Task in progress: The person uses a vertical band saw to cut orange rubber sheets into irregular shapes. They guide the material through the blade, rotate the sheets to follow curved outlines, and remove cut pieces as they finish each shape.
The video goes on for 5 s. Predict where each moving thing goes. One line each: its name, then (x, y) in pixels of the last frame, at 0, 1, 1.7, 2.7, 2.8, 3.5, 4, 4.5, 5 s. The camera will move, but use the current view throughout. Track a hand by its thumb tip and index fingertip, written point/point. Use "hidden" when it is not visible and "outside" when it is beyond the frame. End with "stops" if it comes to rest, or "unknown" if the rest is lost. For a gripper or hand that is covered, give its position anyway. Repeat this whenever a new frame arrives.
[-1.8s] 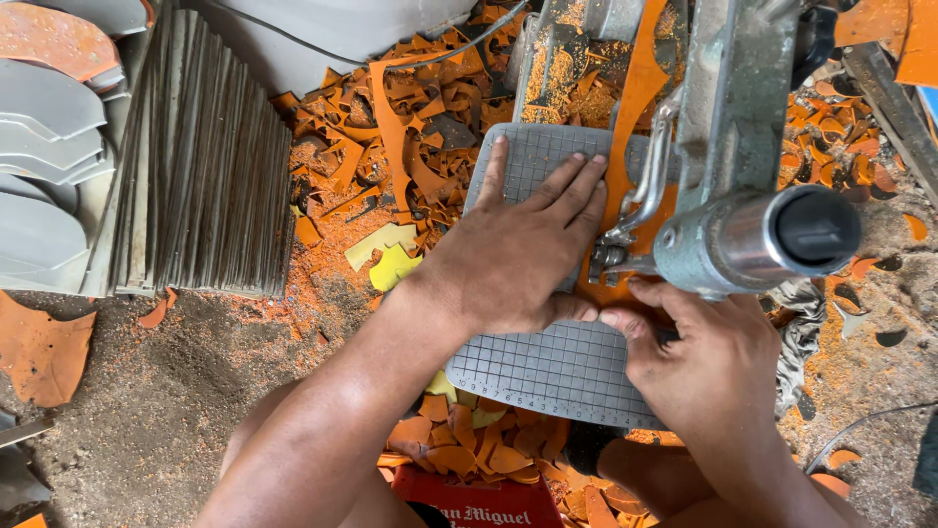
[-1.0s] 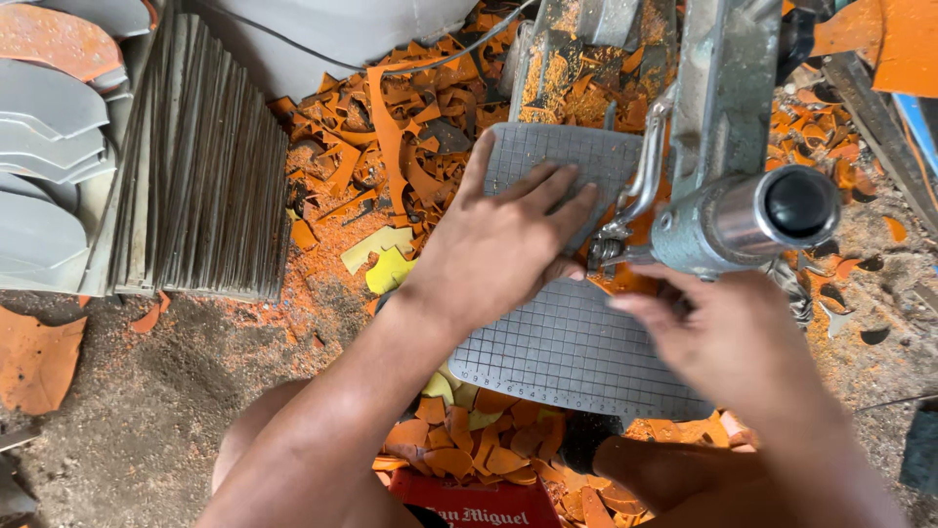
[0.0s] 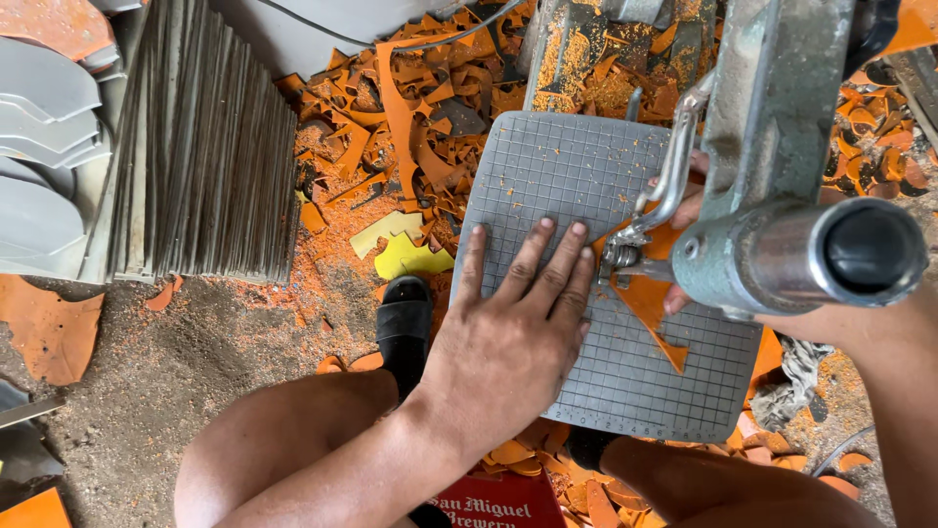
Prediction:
long orange rubber strip: (645, 290) (733, 293) (650, 306) (648, 300) (644, 299) (645, 288) (643, 280) (656, 255) (662, 242)
left hand: (580, 324)/(581, 256) (605, 359)/(583, 299) (555, 368)/(580, 332) (537, 357)/(579, 321) (539, 354)/(580, 322) (557, 332)/(582, 299) (560, 313)/(550, 291) (560, 301)/(545, 274) (558, 274)/(558, 262)
right hand: (684, 277)/(670, 218) (645, 313)/(685, 279) (637, 351)/(672, 304) (641, 337)/(672, 302) (640, 334)/(673, 299) (640, 313)/(675, 280) (640, 302)/(669, 286) (640, 294)/(665, 278) (652, 276)/(682, 262)

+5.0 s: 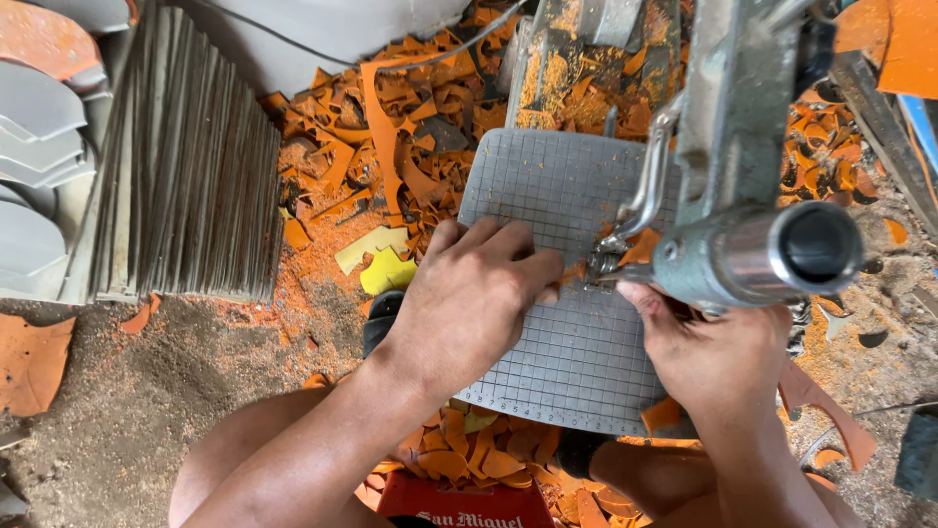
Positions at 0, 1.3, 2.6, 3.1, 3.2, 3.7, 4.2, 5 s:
long orange rubber strip: (642, 249) outside hidden hidden hidden hidden hidden hidden
orange rubber sheet with scalloped edge: hidden (788, 346) (734, 278) (727, 281) (744, 273) (817, 306) outside (650, 468)
left hand: (545, 282)/(545, 270) (594, 395)/(597, 386) (457, 384)/(454, 375) unknown
right hand: (634, 282)/(661, 268) outside (681, 340)/(769, 315) (699, 321)/(761, 321) (716, 313)/(774, 311) (789, 343)/(801, 337) outside outside/(720, 513)

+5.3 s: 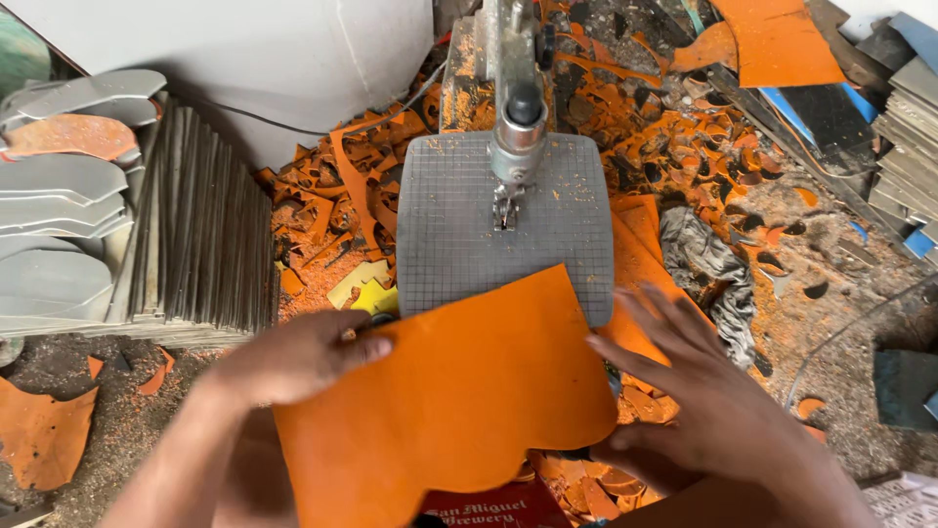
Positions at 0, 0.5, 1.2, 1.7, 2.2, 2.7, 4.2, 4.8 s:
orange rubber sheet with scalloped edge: (447, 393) (375, 250) (388, 171) (415, 152) (415, 150) (414, 148) (351, 191) (342, 218)
left hand: (391, 348)/(371, 328) (511, 347)/(465, 268) (456, 307)/(460, 241) (442, 285)/(461, 226) (444, 278)/(462, 220) (445, 273)/(461, 215) (473, 281)/(449, 231) (495, 295)/(448, 233)
right hand: (625, 435)/(614, 343) (509, 378)/(508, 322) (533, 339)/(519, 282) (533, 338)/(519, 278) (534, 330)/(520, 273) (531, 319)/(515, 260) (546, 286)/(544, 268) (533, 280)/(534, 256)

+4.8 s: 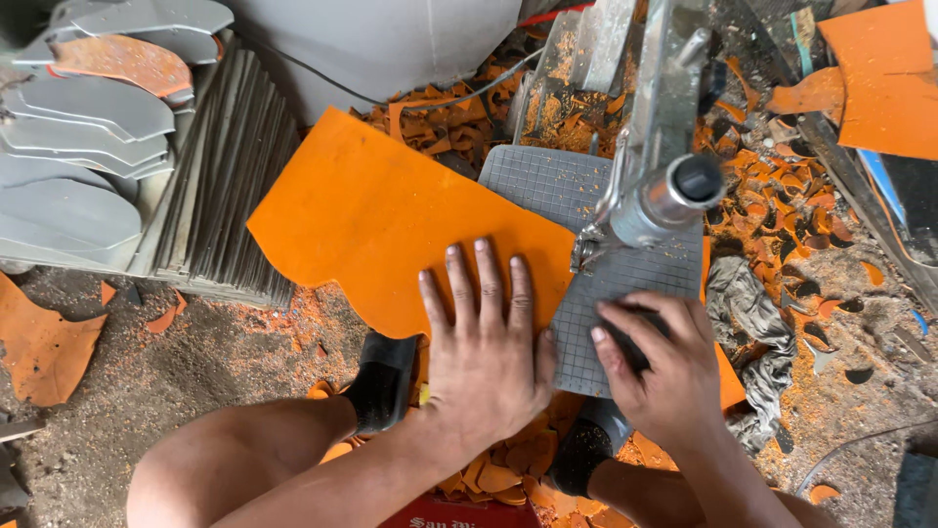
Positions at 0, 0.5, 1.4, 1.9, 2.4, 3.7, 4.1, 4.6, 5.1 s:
orange rubber sheet with scalloped edge: (407, 227) (517, 422) (546, 401) (546, 405) (558, 399) (524, 379) (539, 393) (540, 389) (563, 375)
left hand: (550, 339)/(513, 259) (547, 447)/(542, 343) (541, 468)/(543, 364) unknown
right hand: (597, 332)/(602, 306) (617, 356)/(621, 331) (577, 382)/(600, 336) (578, 375)/(599, 328) (594, 352)/(603, 320) (604, 324)/(605, 293) (611, 301)/(609, 278) (616, 286)/(617, 262) (632, 265)/(643, 244)

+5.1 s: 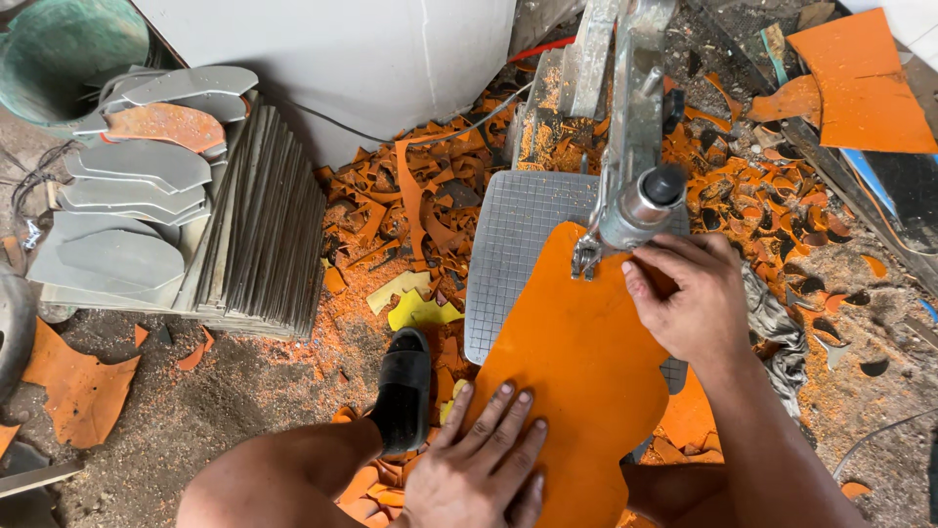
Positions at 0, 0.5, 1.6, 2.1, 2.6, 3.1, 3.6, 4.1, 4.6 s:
orange rubber sheet with scalloped edge: (575, 375) (590, 378) (620, 345) (629, 323) (636, 295) (650, 278) (657, 260) (643, 248) (632, 236)
left hand: (531, 472)/(536, 423) (584, 473)/(573, 420) (599, 420)/(596, 374) (621, 407)/(616, 359) (693, 426)/(660, 334) (729, 441)/(695, 325) (520, 299)/(524, 249) (539, 311)/(532, 266) (542, 304)/(531, 259)
right hand: (629, 270)/(637, 250) (587, 359)/(622, 298) (616, 317)/(631, 259) (635, 349)/(658, 279) (658, 324)/(684, 273) (684, 322)/(700, 277) (614, 346)/(620, 291) (635, 321)/(628, 288) (642, 303)/(630, 278)

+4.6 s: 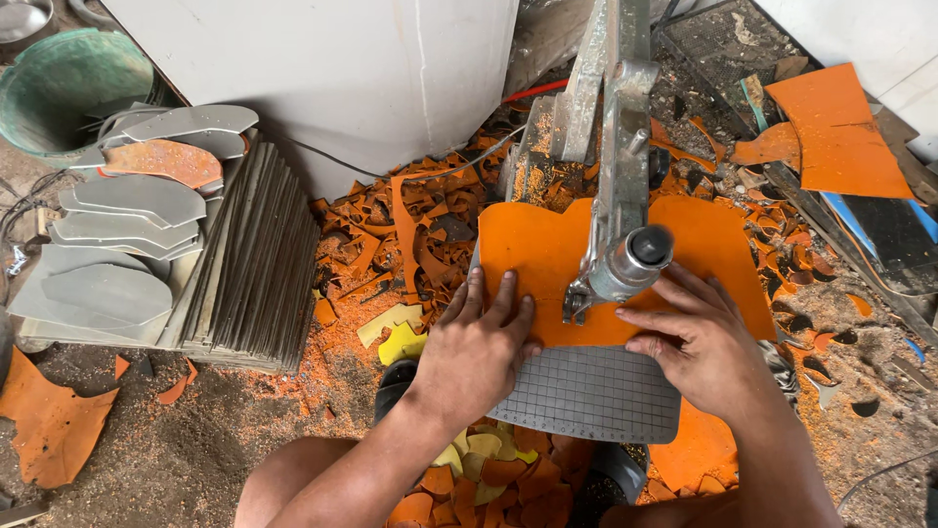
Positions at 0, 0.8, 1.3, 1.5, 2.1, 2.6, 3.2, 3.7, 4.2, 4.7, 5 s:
orange rubber sheet with scalloped edge: (623, 279) (609, 254) (605, 242) (608, 238) (661, 268) (667, 368) (618, 434) (584, 418) (583, 418) (566, 409) (538, 397)
left hand: (534, 346)/(523, 300) (533, 332)/(526, 287) (531, 323)/(527, 279) (533, 303)/(531, 263) (564, 490)/(562, 438) (626, 486)/(619, 423) (607, 518)/(608, 470) (579, 501)/(582, 445) (581, 506)/(581, 445) (536, 490)/(556, 436) (497, 484)/(514, 414)
right hand: (634, 346)/(622, 319) (635, 322)/(630, 301) (635, 310)/(627, 294) (637, 302)/(627, 287) (640, 367)/(647, 327) (678, 418)/(742, 328) (639, 342)/(641, 284) (610, 304)/(610, 286) (606, 307)/(606, 289) (618, 304)/(621, 300) (624, 317)/(625, 308)

